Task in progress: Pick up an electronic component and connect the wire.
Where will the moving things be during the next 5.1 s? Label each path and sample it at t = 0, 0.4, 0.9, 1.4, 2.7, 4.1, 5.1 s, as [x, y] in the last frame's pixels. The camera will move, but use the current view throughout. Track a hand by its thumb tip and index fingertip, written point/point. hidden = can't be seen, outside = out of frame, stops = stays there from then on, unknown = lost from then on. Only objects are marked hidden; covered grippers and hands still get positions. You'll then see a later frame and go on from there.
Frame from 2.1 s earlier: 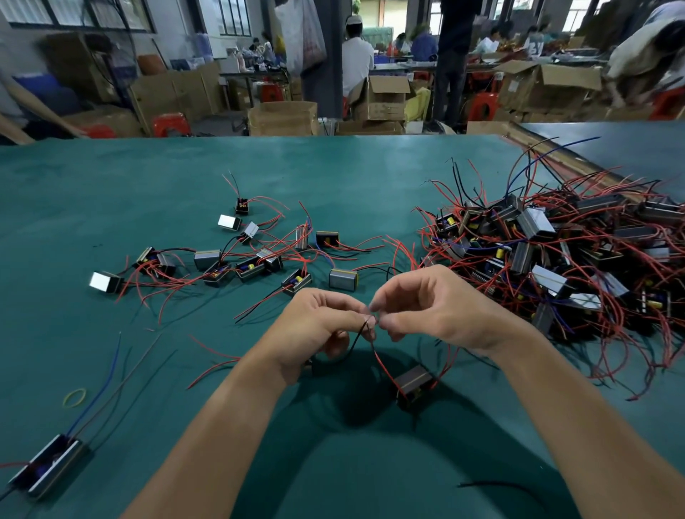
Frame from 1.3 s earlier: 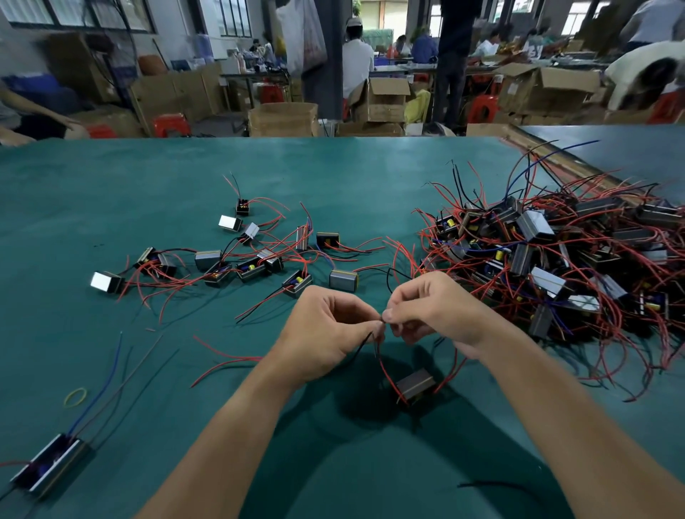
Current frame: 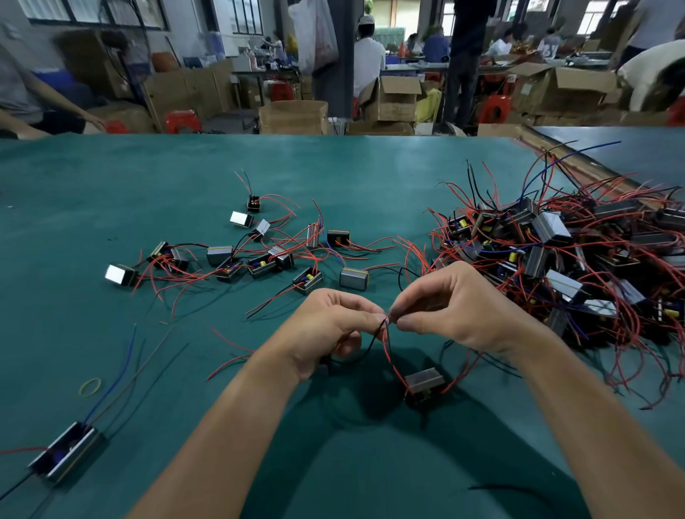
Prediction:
grey metal-cased module with red and black wires: [424, 384] [423, 382] [420, 382] [419, 381] [434, 326] [466, 302] hidden
small dark module with red and black wires: [324, 363] [323, 362] hidden hidden [393, 295] [474, 293] [474, 293]
open module with yellow part and red wires: [307, 280] [307, 280] [307, 280] [307, 280] [307, 280] [329, 284] [327, 297]
grey ribbed module with blue, brown, red and black wires: [353, 278] [353, 278] [353, 278] [353, 278] [353, 278] [348, 320] [391, 340]
left hand: [384, 324]/[388, 328] [380, 323]/[384, 324] [383, 314]/[386, 319] [382, 298]/[385, 304] [306, 246]/[309, 260] [325, 303]/[331, 295] [311, 251]/[329, 262]
right hand: [394, 326]/[392, 320] [388, 323]/[390, 317] [386, 312]/[390, 314] [386, 295]/[388, 301] [420, 244]/[407, 271] [353, 331]/[346, 314] [373, 289]/[375, 291]

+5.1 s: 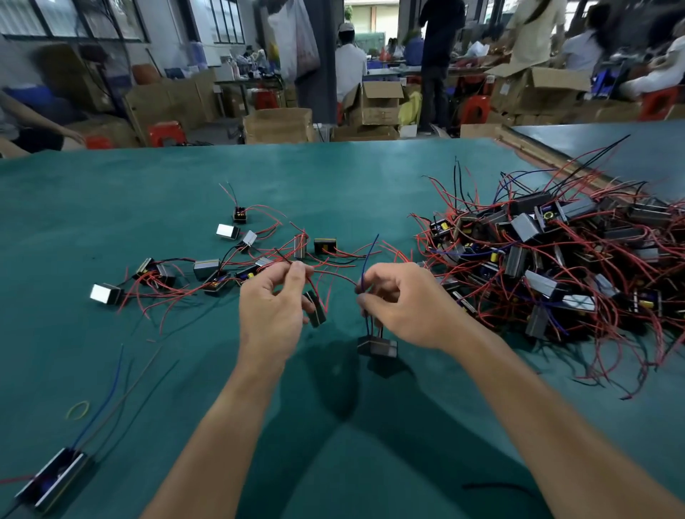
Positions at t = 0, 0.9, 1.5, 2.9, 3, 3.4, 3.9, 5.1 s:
open module with yellow part and red wires: [314, 308] [325, 309] [331, 290] [308, 292] hidden hidden hidden [312, 305]
grey ribbed module with blue, brown, red and black wires: [378, 348] [381, 390] [373, 369] [410, 382] [411, 382] [404, 378] [405, 374] [396, 376]
left hand: [296, 263]/[314, 273] [282, 276]/[289, 283] [272, 300]/[273, 283] [299, 269]/[308, 262] [304, 277]/[313, 255] [342, 295]/[342, 291] [333, 287]/[342, 299] [324, 295]/[323, 274]
right hand: [358, 297]/[360, 299] [370, 345]/[383, 356] [370, 332]/[377, 325] [365, 314]/[351, 326] [365, 314]/[351, 325] [352, 315]/[370, 319] [362, 294]/[366, 311] [347, 304]/[342, 314]

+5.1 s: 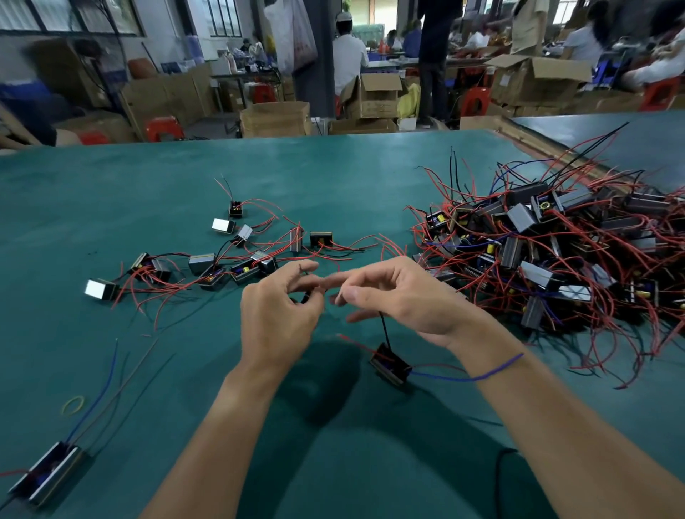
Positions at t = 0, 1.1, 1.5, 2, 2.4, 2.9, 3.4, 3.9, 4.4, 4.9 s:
open module with yellow part and red wires: [307, 296] [353, 363] [348, 359] [320, 342] [328, 364] [327, 353] [324, 350] [331, 347] [322, 343] [323, 342]
grey ribbed module with blue, brown, red and black wires: [391, 366] [387, 351] [387, 350] [383, 349] [351, 418] [351, 383] [350, 380] [350, 376] [348, 366] [347, 365]
left hand: [320, 287]/[319, 266] [344, 283]/[364, 277] [343, 288]/[359, 306] [327, 273]/[334, 285] [363, 320]/[363, 326] [354, 308]/[354, 312] [363, 303]/[357, 315] [359, 298]/[358, 304] [344, 288]/[343, 293] [348, 293]/[345, 298]
right hand: [343, 295]/[337, 305] [359, 272]/[351, 277] [360, 266]/[357, 276] [363, 279]/[363, 289] [356, 300]/[355, 306] [358, 295]/[355, 298] [363, 288]/[365, 283] [362, 282]/[365, 273] [371, 300]/[362, 279] [360, 281]/[344, 273]

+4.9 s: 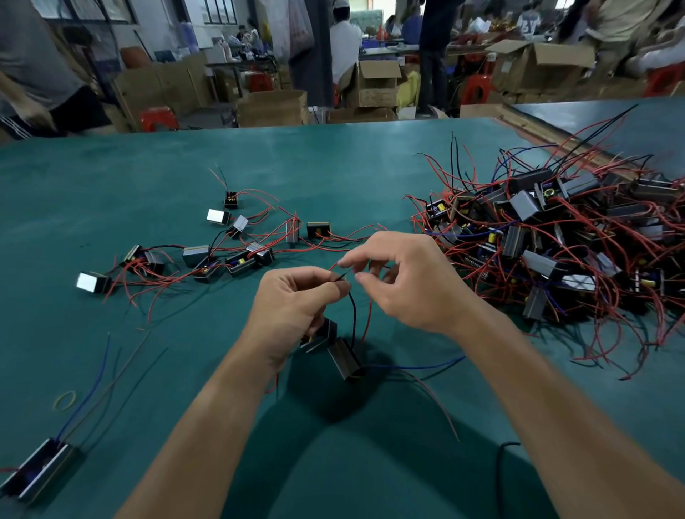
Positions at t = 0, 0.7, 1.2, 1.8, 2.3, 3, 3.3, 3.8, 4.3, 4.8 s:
open module with yellow part and red wires: [319, 336] [320, 337] [322, 338] [332, 335] [323, 339] [331, 343] [328, 340] [324, 336] [328, 337] [336, 344]
grey ribbed module with blue, brown, red and black wires: [345, 360] [349, 362] [351, 361] [357, 360] stops
left hand: [345, 285]/[342, 291] [355, 289]/[353, 301] [341, 285]/[345, 294] [353, 285]/[354, 298] [344, 290]/[347, 298] [358, 299]/[355, 310] [358, 296]/[359, 307] [342, 286]/[341, 298] [346, 291]/[343, 303] [355, 307]/[352, 319]
right hand: [357, 273]/[340, 264] [356, 285]/[358, 295] [358, 294]/[349, 282] [351, 275]/[370, 296] [362, 293]/[349, 290] [358, 299]/[368, 309] [356, 293]/[371, 307] [351, 287]/[351, 284] [362, 294]/[352, 291] [363, 307]/[374, 321]

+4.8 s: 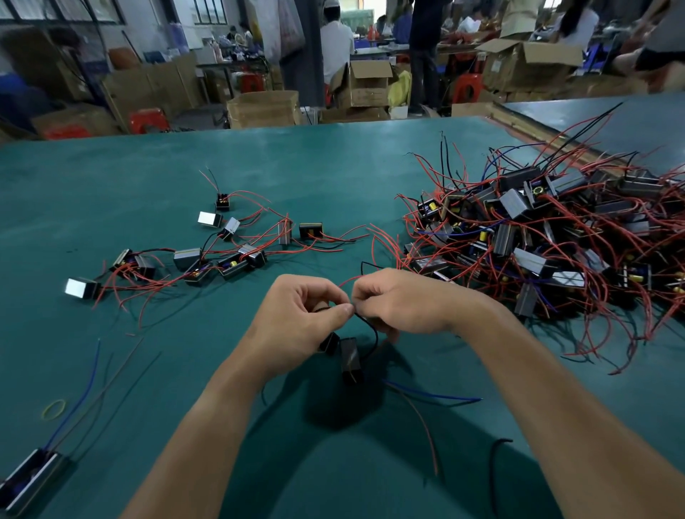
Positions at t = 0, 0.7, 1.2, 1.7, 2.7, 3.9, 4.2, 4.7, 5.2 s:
open module with yellow part and red wires: [329, 344] [323, 342] [318, 340] [310, 331] [323, 352] [343, 383] [340, 382] stops
grey ribbed module with blue, brown, red and black wires: [350, 360] [348, 358] [346, 358] [339, 358] [347, 352] [343, 347] [342, 343] stops
left hand: [347, 306]/[344, 317] [345, 298]/[342, 310] [339, 293]/[334, 305] [320, 273]/[315, 294] [320, 281]/[320, 294] [353, 292]/[351, 289] [354, 287]/[355, 289] [353, 291]/[352, 295] [349, 284]/[348, 293]
right hand: [355, 305]/[366, 319] [347, 304]/[359, 307] [346, 289]/[354, 300] [385, 265]/[425, 282] [360, 277]/[362, 294] [344, 275]/[342, 270] [343, 276]/[341, 274] [353, 282]/[348, 285] [350, 280]/[348, 282]

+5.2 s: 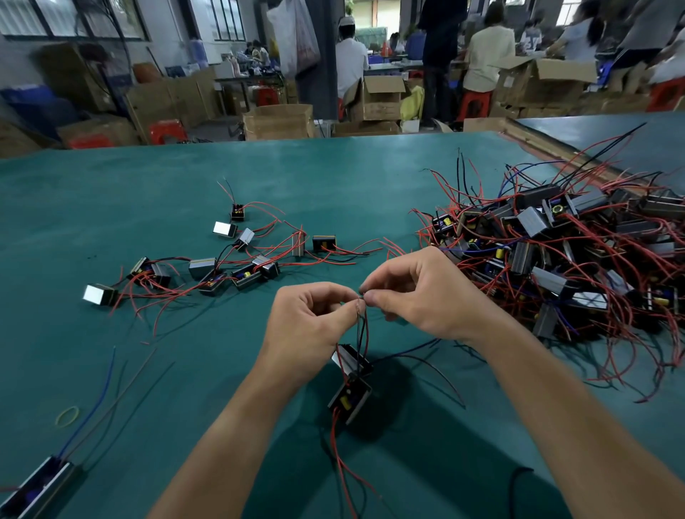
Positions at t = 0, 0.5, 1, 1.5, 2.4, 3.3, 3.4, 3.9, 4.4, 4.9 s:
open module with yellow part and red wires: [349, 399] [350, 399] [347, 399] [345, 398] [339, 395] stops
grey ribbed module with blue, brown, red and black wires: [351, 361] [358, 356] [358, 358] [367, 358] [366, 360] [368, 374] [369, 375] [365, 383] [366, 381] [367, 374]
left hand: [364, 301]/[363, 309] [374, 311]/[368, 309] [371, 308]/[369, 314] [369, 302]/[369, 301] [358, 305]/[363, 308] [372, 313]/[374, 318] [369, 313]/[368, 314] [370, 325]/[367, 319] [377, 316]/[376, 317] [357, 309]/[360, 314]
right hand: [364, 297]/[363, 298] [368, 302]/[377, 305] [367, 298]/[370, 298] [367, 293]/[360, 279] [370, 313]/[364, 303] [366, 290]/[375, 305] [372, 296]/[372, 297] [367, 312]/[367, 310] [369, 310]/[370, 320] [362, 305]/[358, 294]

